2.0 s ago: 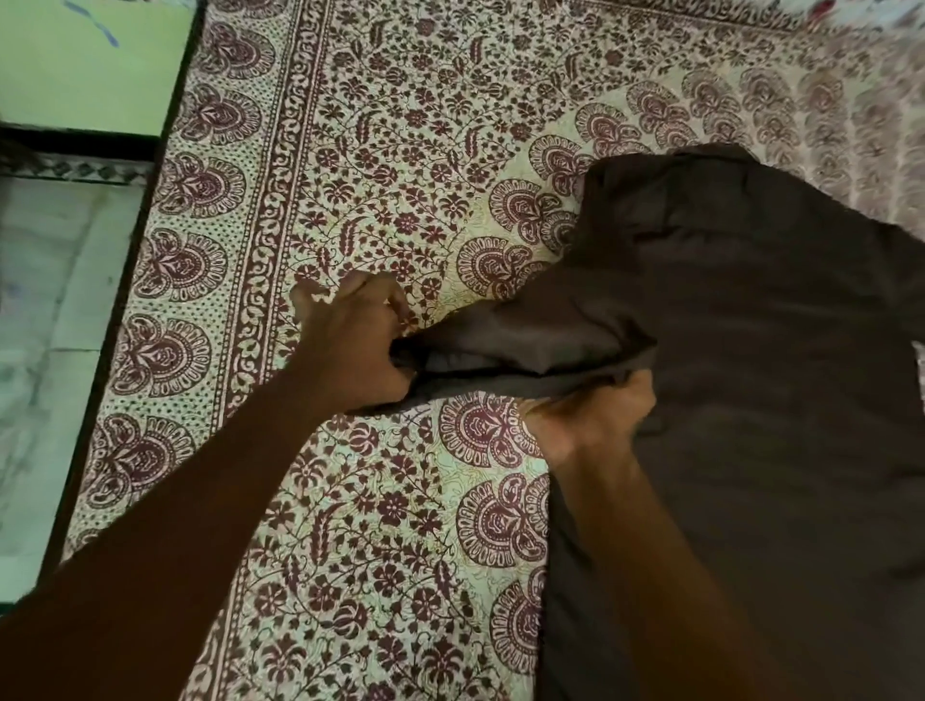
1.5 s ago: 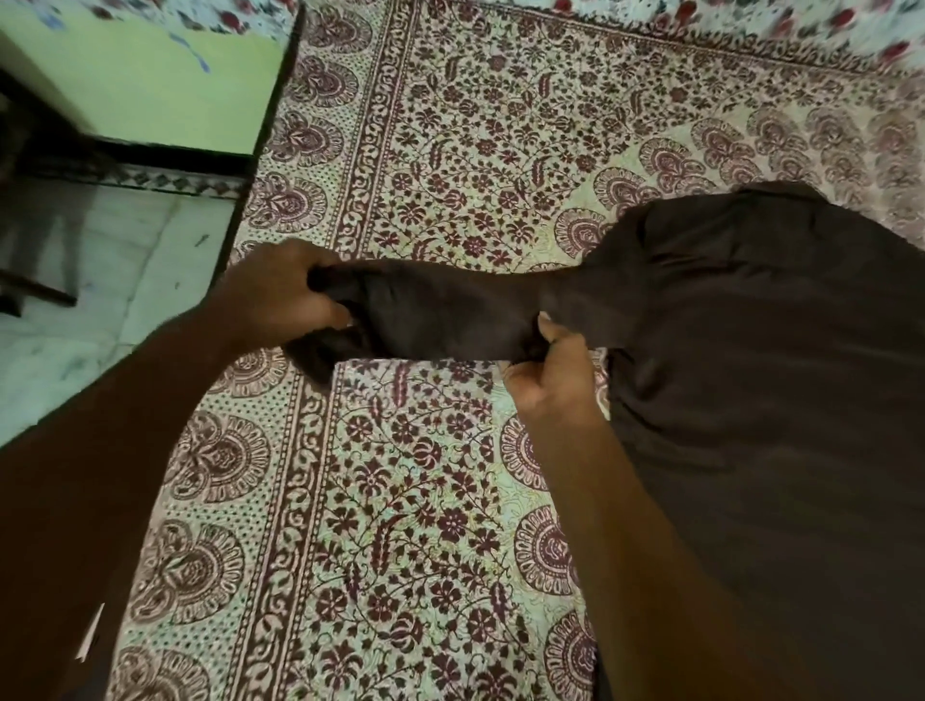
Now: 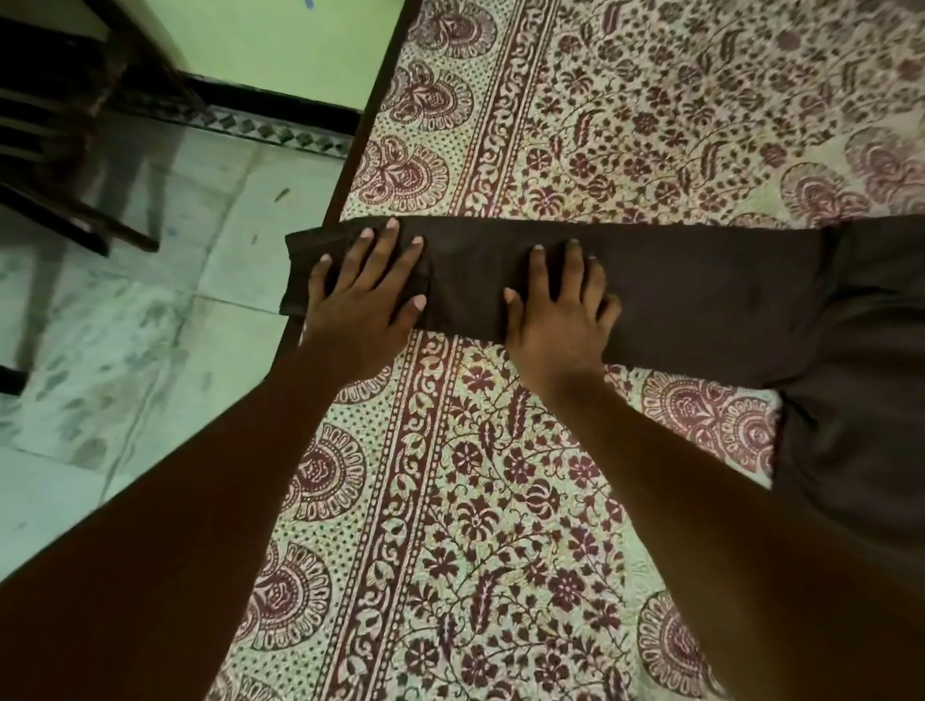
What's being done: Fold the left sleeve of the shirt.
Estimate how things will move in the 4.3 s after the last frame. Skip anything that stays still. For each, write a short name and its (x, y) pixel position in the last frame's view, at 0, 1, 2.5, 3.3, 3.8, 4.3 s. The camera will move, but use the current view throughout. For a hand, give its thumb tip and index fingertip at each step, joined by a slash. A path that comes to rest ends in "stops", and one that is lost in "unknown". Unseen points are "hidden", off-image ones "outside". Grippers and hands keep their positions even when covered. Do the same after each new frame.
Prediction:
dark brown long-sleeved shirt: (867, 419) (914, 538) stops
left hand: (419, 296)/(413, 240) (484, 295)/(461, 234) (850, 272)/(851, 213) (915, 540)/(900, 443) outside outside
right hand: (513, 293)/(542, 255) (547, 308)/(535, 266) (876, 359)/(917, 315) outside outside outside

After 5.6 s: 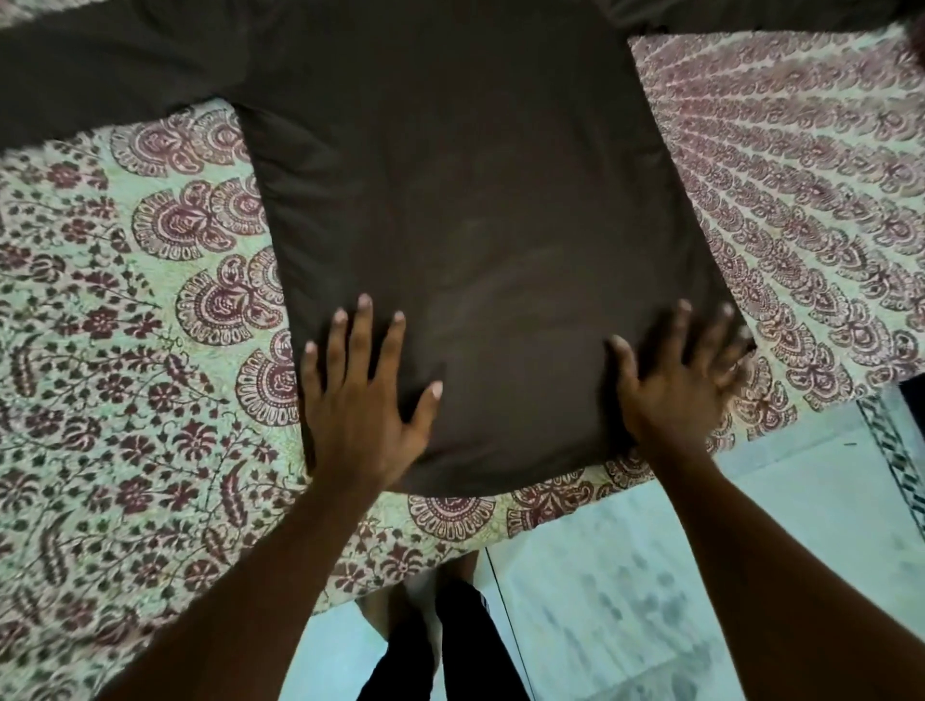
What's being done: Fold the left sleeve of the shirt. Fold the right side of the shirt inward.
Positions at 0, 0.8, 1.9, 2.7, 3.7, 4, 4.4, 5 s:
dark brown long-sleeved shirt: (477, 195) (477, 195) (477, 195) (323, 99) (372, 108) (504, 179) (480, 246) (458, 251)
left hand: (432, 384)/(392, 318) (432, 446)/(406, 371) (41, 129)/(7, 89) outside outside (69, 83)/outside (272, 43)/outside (424, 48)/(411, 2)
right hand: (620, 337)/(684, 308) (644, 334)/(708, 322) (180, 73)/(234, 34) outside outside outside outside outside

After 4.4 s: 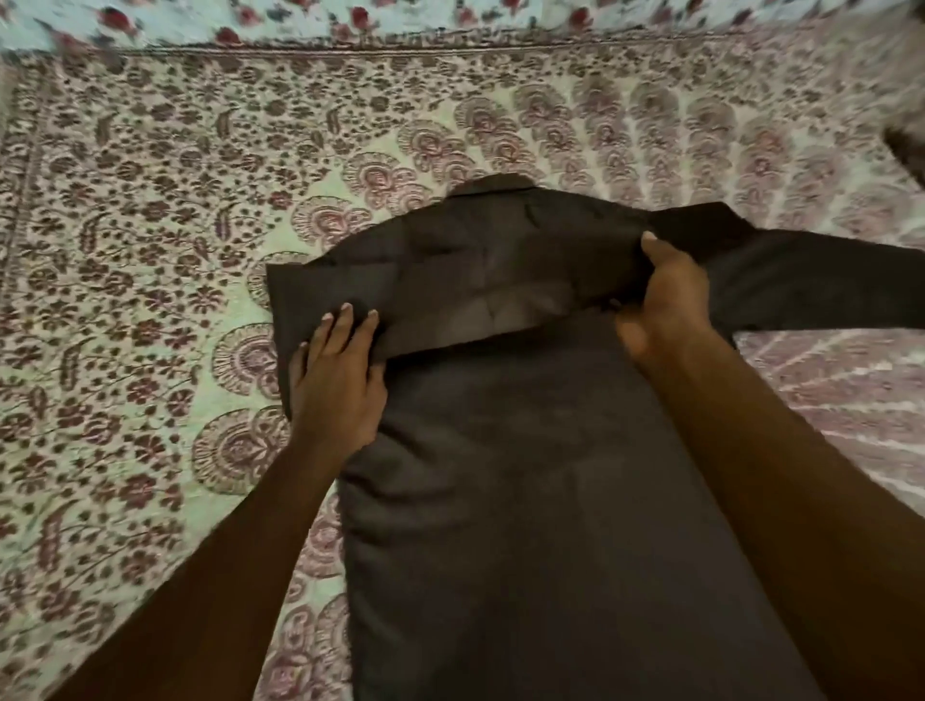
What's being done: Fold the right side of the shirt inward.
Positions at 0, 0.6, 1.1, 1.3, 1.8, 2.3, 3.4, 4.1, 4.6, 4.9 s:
dark brown long-sleeved shirt: (542, 463) (517, 447) (514, 432) (521, 436) (534, 438) (553, 428) (585, 418) (579, 440) (600, 440) (609, 442)
left hand: (376, 357)/(370, 307) (525, 347)/(515, 299) (565, 344)/(563, 296) (576, 340)/(577, 292) (589, 352)/(563, 304) (458, 356)/(434, 313) (450, 363)/(428, 315) (456, 388)/(439, 350) outside/(453, 656) outside
right hand: (632, 238)/(638, 242) (736, 265)/(767, 267) (744, 275)/(809, 242) (660, 294)/(659, 273) (619, 310)/(622, 271) (530, 281)/(543, 248) (421, 191)/(427, 175) (525, 349)/(521, 306) (511, 493)/(506, 426) (504, 682)/(508, 570)

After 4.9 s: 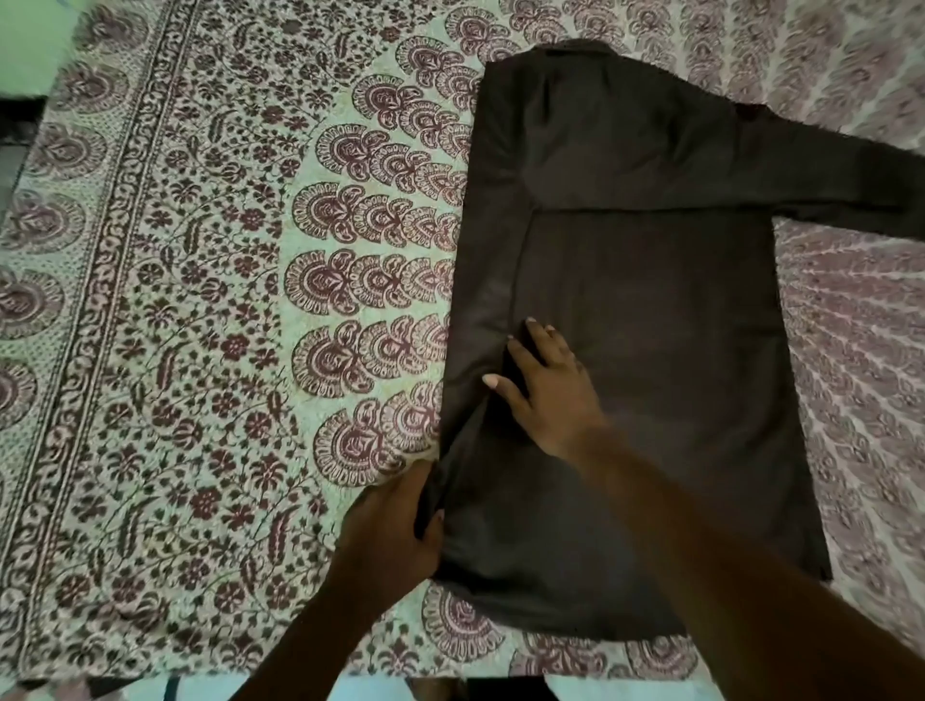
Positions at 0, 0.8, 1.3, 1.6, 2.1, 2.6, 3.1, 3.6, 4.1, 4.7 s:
left hand: (443, 512)/(433, 465) (442, 587)/(447, 574) (466, 600)/(457, 578) (481, 585)/(467, 570) (506, 487)/(488, 446) (495, 349)/(479, 322) (499, 293)/(476, 245) (495, 297)/(474, 247) (495, 297)/(473, 247) (504, 490)/(486, 417)
right hand: (491, 372)/(512, 343) (478, 527)/(499, 496) (493, 576)/(529, 555) (503, 474)/(504, 432) (495, 387)/(471, 350) (502, 293)/(479, 268) (501, 195)/(482, 165) (482, 182)/(474, 143) (482, 201)/(479, 159) (493, 360)/(483, 302)

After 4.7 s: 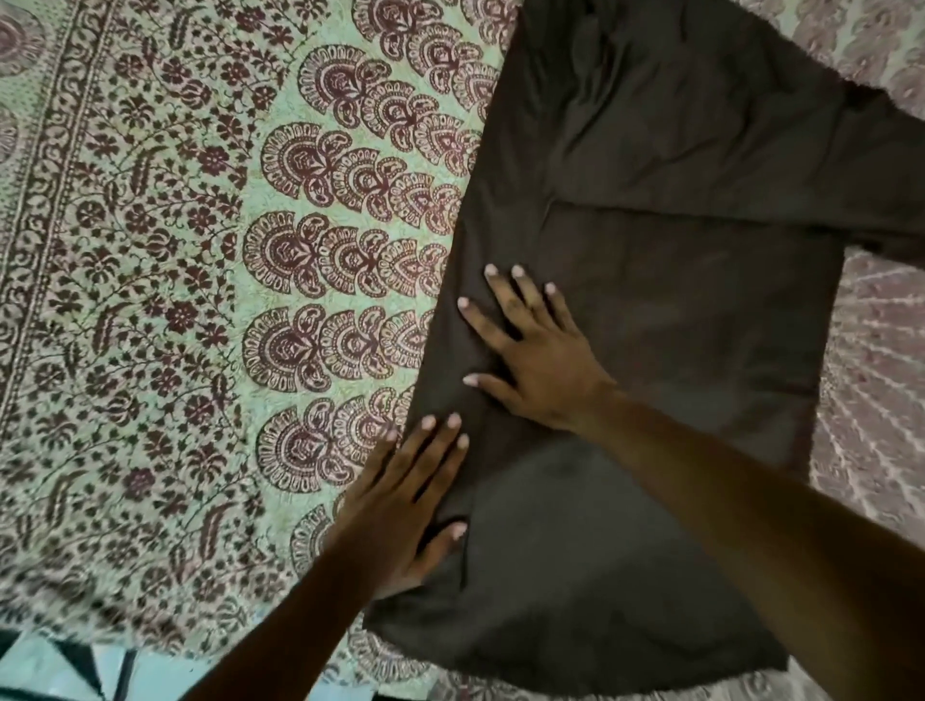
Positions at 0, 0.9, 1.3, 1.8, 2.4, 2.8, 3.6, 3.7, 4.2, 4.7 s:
dark brown long-sleeved shirt: (629, 318) (543, 298) (523, 290) (601, 297) (619, 333) (613, 327) (622, 322) stops
left hand: (458, 516)/(452, 435) (827, 255)/(831, 187) (811, 263)/(805, 201) (841, 122)/(831, 151) (486, 394)/(506, 334) (454, 487)/(465, 417) (478, 604)/(440, 456) (469, 613)/(441, 448) (451, 604)/(453, 431) (491, 422)/(469, 422)
right hand: (470, 374)/(471, 302) outside outside outside (586, 461)/(576, 445) (515, 551)/(518, 541) (521, 462)/(489, 400) (523, 417)/(505, 351) (507, 302)/(496, 235) (524, 316)/(497, 263)

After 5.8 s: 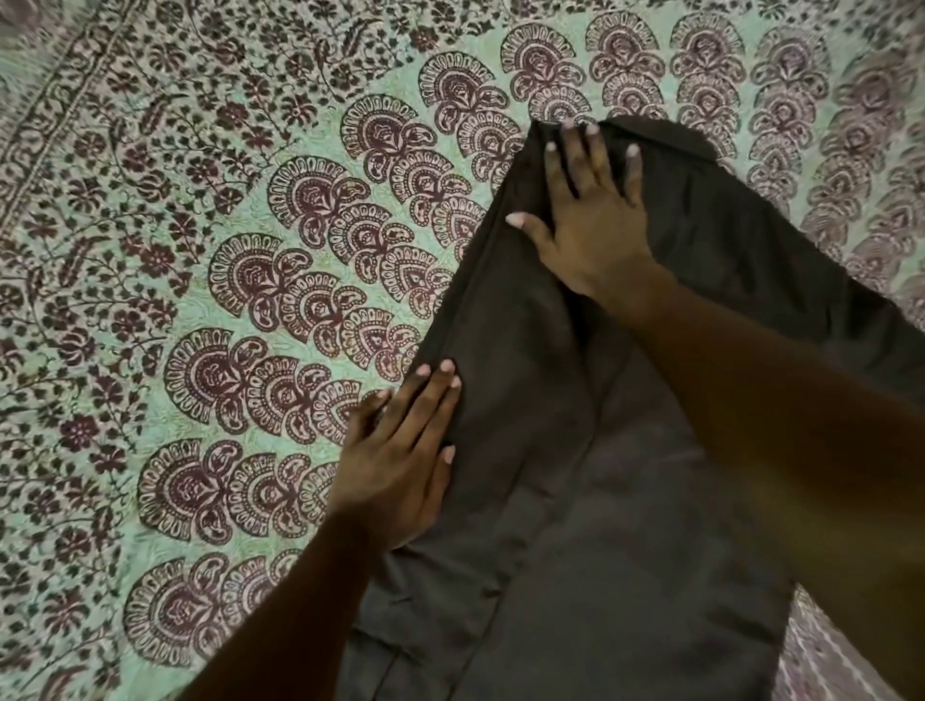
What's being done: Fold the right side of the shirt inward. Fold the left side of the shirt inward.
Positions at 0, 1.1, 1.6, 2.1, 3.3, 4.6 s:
dark brown long-sleeved shirt: (614, 463) (614, 463) (614, 463) (614, 463) (538, 448) (574, 444)
left hand: (445, 443)/(447, 377) (388, 668)/(418, 541) outside/(418, 561) (841, 616)/(897, 541) outside/(876, 392) (526, 247)/(559, 193)
right hand: (517, 208)/(556, 143) (456, 591)/(476, 516) outside/(456, 635) outside (905, 562)/(916, 511) (647, 321)/(685, 306)

